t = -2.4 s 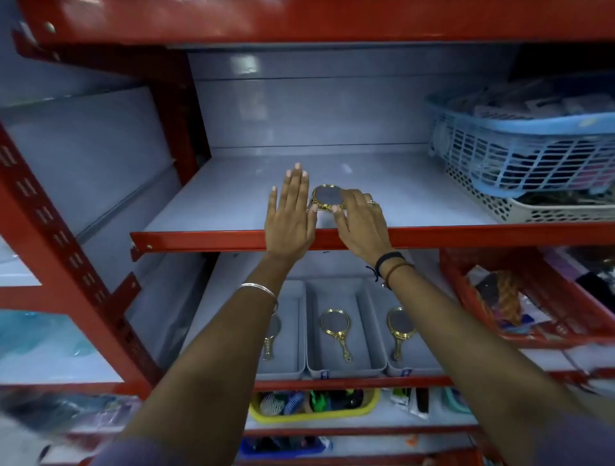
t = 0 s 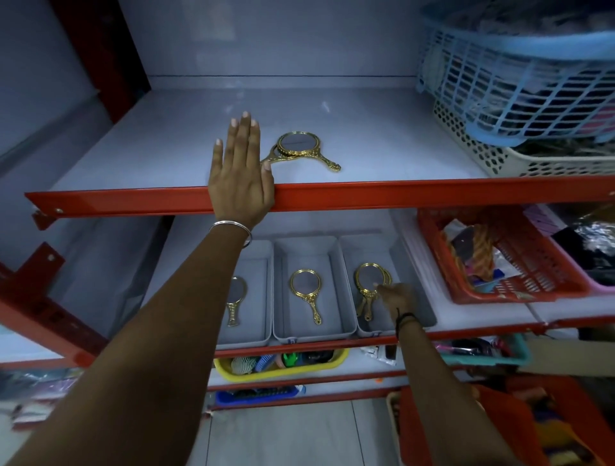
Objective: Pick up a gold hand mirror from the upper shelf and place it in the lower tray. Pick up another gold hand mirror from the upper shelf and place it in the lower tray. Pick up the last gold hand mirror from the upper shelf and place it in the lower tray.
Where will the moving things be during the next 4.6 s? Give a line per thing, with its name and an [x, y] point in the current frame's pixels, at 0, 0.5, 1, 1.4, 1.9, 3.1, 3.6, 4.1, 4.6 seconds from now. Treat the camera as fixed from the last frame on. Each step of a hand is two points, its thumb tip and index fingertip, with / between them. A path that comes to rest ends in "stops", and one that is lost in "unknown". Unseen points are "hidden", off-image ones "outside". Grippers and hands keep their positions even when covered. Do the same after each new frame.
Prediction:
gold round hand mirror: [303, 147] [303, 147] [298, 143] [309, 120] [325, 217] [304, 285] stops
small gold hand mirror: [284, 153] [284, 153] [284, 153] [284, 153] [284, 153] [284, 153] [281, 147] [272, 143] [273, 136]
left hand: [262, 160]/[247, 120] [261, 164]/[248, 124] [261, 166]/[251, 127] [263, 165]/[251, 128] [262, 168]/[248, 131] [260, 161]/[246, 123] [229, 163]/[215, 121] stops
right hand: [373, 286]/[379, 297] [334, 151]/[334, 154] [325, 155]/[327, 155] [310, 143]/[320, 150] [323, 268]/[327, 268] [299, 246]/[304, 250] [244, 147]/[268, 170] [281, 148]/[282, 155] [278, 162]/[278, 164]

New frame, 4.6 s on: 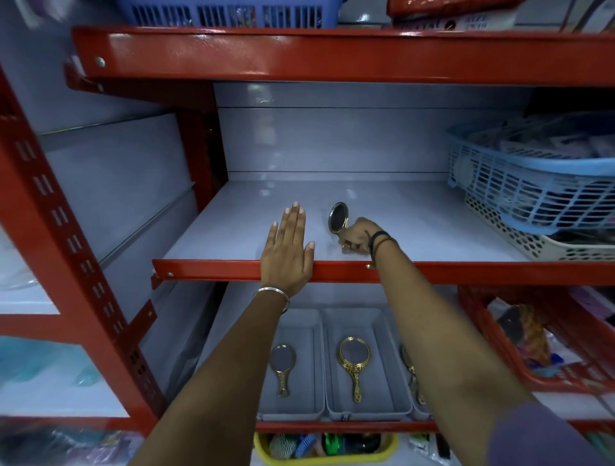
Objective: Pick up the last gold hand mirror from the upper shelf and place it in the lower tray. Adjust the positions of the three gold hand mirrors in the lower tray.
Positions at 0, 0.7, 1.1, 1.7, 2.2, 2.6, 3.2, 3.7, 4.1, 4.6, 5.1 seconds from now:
small gold hand mirror: [338, 221] [307, 340] [285, 355] [280, 362] [286, 366] stops
left hand: [309, 244]/[299, 212] [290, 246]/[281, 217] [290, 245]/[282, 217] [292, 244]/[283, 214] [280, 342]/[283, 324] [269, 374]/[264, 371] [273, 378]/[276, 379] [272, 378]/[277, 379] [302, 341]/[307, 340] [345, 374]/[347, 382] [349, 384]/[354, 388]
right hand: [342, 242]/[343, 243] [313, 370]/[318, 369] [283, 378]/[284, 378] [281, 377]/[285, 381] [299, 383]/[295, 383] [296, 377]/[290, 386] [293, 385]/[289, 389] [292, 383]/[288, 388] [321, 346]/[322, 351] [363, 381]/[359, 386] [365, 383]/[354, 383]

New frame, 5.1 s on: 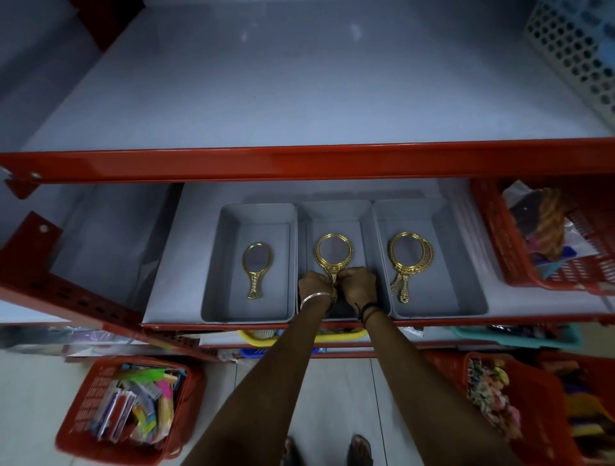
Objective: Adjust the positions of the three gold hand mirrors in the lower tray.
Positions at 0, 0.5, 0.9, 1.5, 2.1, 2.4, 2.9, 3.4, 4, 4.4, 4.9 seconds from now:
left hand: [326, 286]/[331, 289] [328, 284]/[328, 281] [326, 284]/[329, 287] [327, 284]/[329, 285] [393, 262]/[396, 263] [410, 280]/[402, 271] [415, 284]/[409, 283] [410, 280]/[411, 286] [416, 285]/[414, 284] stops
right hand: [344, 283]/[332, 283] [344, 283]/[335, 282] [344, 285]/[337, 283] [346, 285]/[337, 284] [415, 269]/[409, 266] [422, 284]/[415, 285] [432, 289]/[421, 290] [434, 287]/[427, 287] [429, 286]/[420, 283] stops

